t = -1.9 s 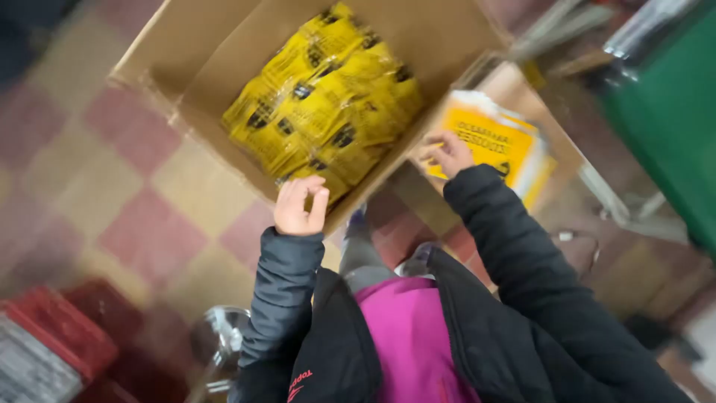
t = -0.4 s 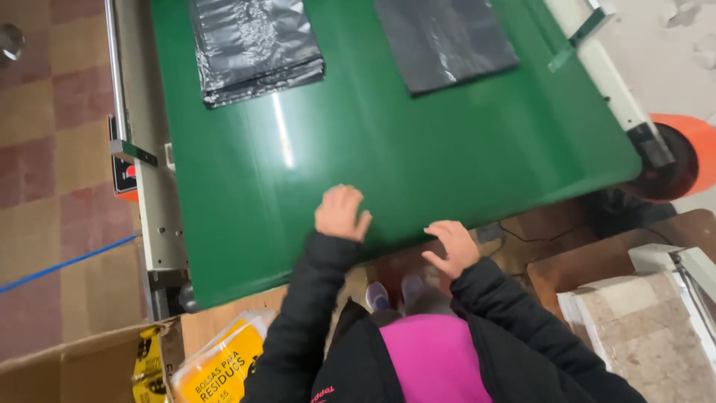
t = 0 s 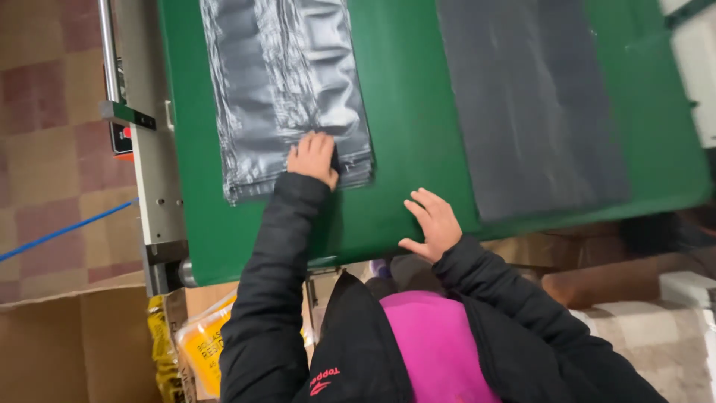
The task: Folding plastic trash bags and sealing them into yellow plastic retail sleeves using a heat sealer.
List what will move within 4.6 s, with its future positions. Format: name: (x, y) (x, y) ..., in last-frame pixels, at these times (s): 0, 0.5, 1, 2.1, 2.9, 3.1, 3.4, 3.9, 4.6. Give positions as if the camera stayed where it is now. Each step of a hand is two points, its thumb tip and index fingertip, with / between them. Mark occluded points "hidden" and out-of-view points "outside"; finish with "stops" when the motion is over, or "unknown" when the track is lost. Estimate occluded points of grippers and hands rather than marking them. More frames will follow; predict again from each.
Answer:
stack of black trash bags: (286, 90) (336, 156) (341, 155) (324, 121) (329, 162) (339, 201) (352, 166) (346, 203) (350, 193)
yellow printed plastic sleeve: (213, 347) (213, 347) (213, 347) (213, 347) (213, 347) (213, 347) (213, 347) (213, 347) (227, 324)
left hand: (326, 162)/(326, 130) (366, 237)/(365, 232) (291, 267)/(290, 251) (263, 120)/(259, 117) (302, 220)/(297, 216) (324, 207)/(329, 219) (317, 158)/(303, 161) (355, 195)/(345, 176) (265, 303)/(269, 304)
right hand: (403, 237)/(410, 198) (404, 241)/(395, 206) (423, 233)/(415, 222) (390, 143)/(378, 131) (341, 207)/(325, 177) (363, 239)/(356, 234) (392, 173)/(392, 186) (387, 175)/(396, 135) (388, 177)/(390, 166)

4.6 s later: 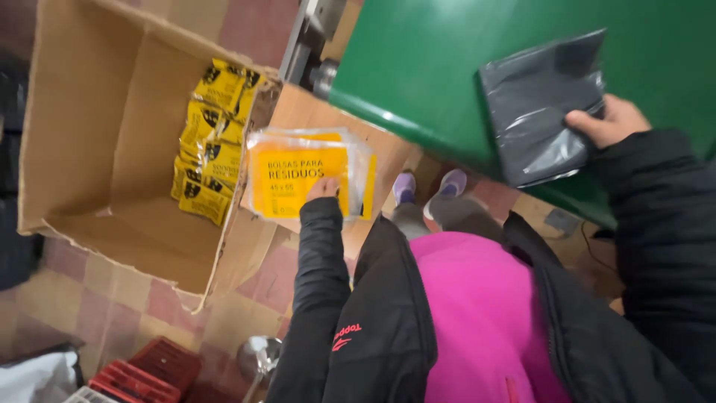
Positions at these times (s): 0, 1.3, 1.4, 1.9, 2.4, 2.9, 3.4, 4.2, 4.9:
stack of black trash bags: (543, 109) (504, 169) (503, 170) (499, 182) (498, 176) (696, 233) hidden hidden hidden
yellow printed plastic sleeve: (300, 179) (562, 19) (557, 22) (593, 37) (535, 78) outside outside (680, 345) (683, 340)
left hand: (334, 178)/(335, 182) (554, 106)/(558, 95) (554, 101)/(563, 94) (565, 130)/(577, 122) (453, 138)/(448, 136) (582, 219)/(575, 208) outside outside/(701, 284) outside/(701, 280)
right hand: (570, 115)/(575, 104) (522, 172)/(538, 152) (518, 169)/(529, 151) (520, 162)/(536, 142) (562, 150)/(552, 162) outside outside (710, 362)/(696, 357) outside

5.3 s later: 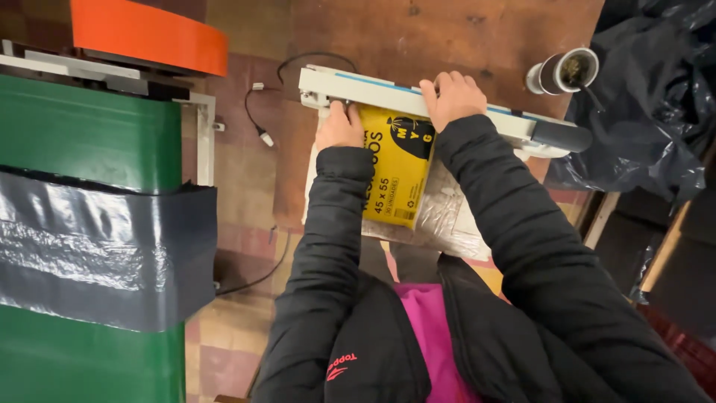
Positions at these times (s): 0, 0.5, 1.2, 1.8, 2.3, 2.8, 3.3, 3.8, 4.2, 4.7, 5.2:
stack of black trash bags: (103, 249) (103, 249) (103, 249) (103, 249) (103, 249) (103, 249) (103, 249) (103, 249) (103, 249) (127, 264) (83, 253)
yellow printed plastic sleeve: (394, 166) (406, 147) (402, 133) (410, 132) (403, 130) (303, 242) outside outside hidden hidden hidden
white heat sealer with lever arm: (436, 109) (449, 87) (449, 75) (445, 70) (423, 79) (507, 175) stops
left hand: (354, 105)/(343, 114) (356, 142)/(345, 147) (342, 167)/(332, 168) (401, 134)/(362, 123) (381, 127)/(367, 122) (305, 264)/(285, 252) outside outside (244, 375)/(222, 383) (247, 323)/(217, 301) (88, 309)/(123, 264)
right hand: (422, 84)/(437, 91) (458, 65)/(469, 70) (458, 50)/(467, 56) (452, 46)/(464, 52) (436, 43)/(450, 44) (301, 203)/(288, 186) (232, 384)/(236, 379) (277, 360)/(273, 356) (345, 145)/(347, 135) (332, 182)/(335, 167) (42, 191)/(40, 196)

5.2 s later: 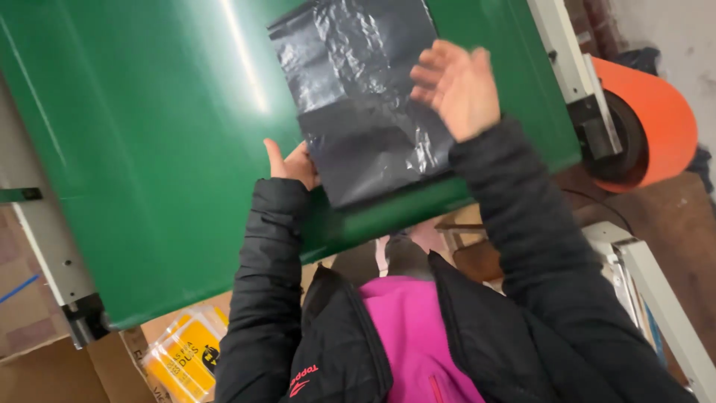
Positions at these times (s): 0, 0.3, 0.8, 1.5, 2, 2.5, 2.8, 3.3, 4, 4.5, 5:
stack of black trash bags: (369, 101) (372, 109) (402, 130) (412, 148) (415, 161) (404, 202) (413, 173) (417, 193) (384, 226) (341, 251) (344, 249)
yellow printed plastic sleeve: (190, 356) (190, 356) (190, 356) (190, 356) (190, 356) (190, 356) (164, 387) (161, 329) (277, 168) (272, 175) (303, 202)
left hand: (265, 137)/(326, 133) (339, 147)/(334, 155) (345, 145)/(334, 155) (380, 227)/(375, 218) (368, 152)/(347, 150) (298, 317)/(290, 314) (208, 361)/(196, 369) (180, 316)/(182, 312) (324, 202)/(320, 199) (297, 240)/(286, 232) (296, 269)/(292, 269)
right hand: (486, 49)/(437, 46) (404, 25)/outside (450, 67)/(461, 4) (409, 228)/(395, 199) (446, 193)/(430, 180) (389, 218)/(390, 202) (415, 177)/(415, 168) (418, 198)/(428, 191) (391, 235)/(391, 219) (339, 220)/(351, 209) (367, 234)/(368, 241)

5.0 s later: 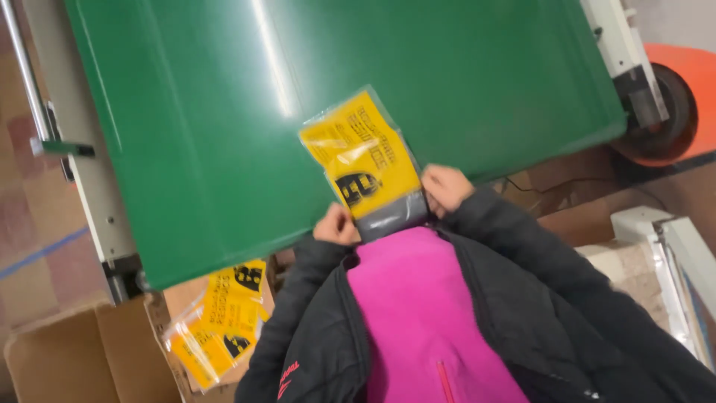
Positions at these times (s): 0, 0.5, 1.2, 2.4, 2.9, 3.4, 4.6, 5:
stack of black trash bags: (392, 213) (562, 251) hidden hidden hidden hidden hidden hidden
yellow printed plastic sleeve: (358, 154) (496, 200) (587, 283) (554, 257) (564, 260) (612, 265) (594, 250) (582, 266)
left hand: (349, 223)/(345, 222) (489, 283)/(485, 271) outside (641, 209)/(628, 207) (644, 207)/(628, 204) (685, 240)/(674, 234) (645, 233)/(627, 229) (641, 249)/(617, 247)
right hand: (423, 184)/(424, 192) (631, 192)/(625, 206) outside (692, 268)/(691, 273) outside outside outside outside

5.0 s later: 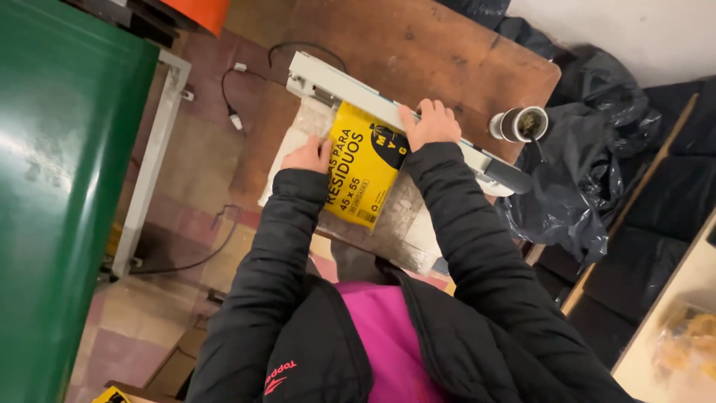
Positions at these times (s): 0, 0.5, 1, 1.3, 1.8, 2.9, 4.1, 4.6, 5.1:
yellow printed plastic sleeve: (364, 165) (368, 178) (370, 175) (373, 177) (243, 235) outside hidden hidden hidden
white heat sealer with lever arm: (403, 118) (405, 142) (413, 136) (426, 126) (454, 30) stops
left hand: (331, 144)/(319, 151) (337, 160)/(324, 165) (359, 179)/(329, 163) (358, 171)/(350, 163) (240, 259)/(228, 247) outside (73, 89)/(69, 85) outside outside
right hand: (401, 112)/(419, 114) (403, 126)/(421, 130) (400, 124)/(417, 129) (406, 119)/(419, 125) (244, 199)/(236, 180) (163, 340)/(160, 336) (194, 71)/(186, 55) outside outside

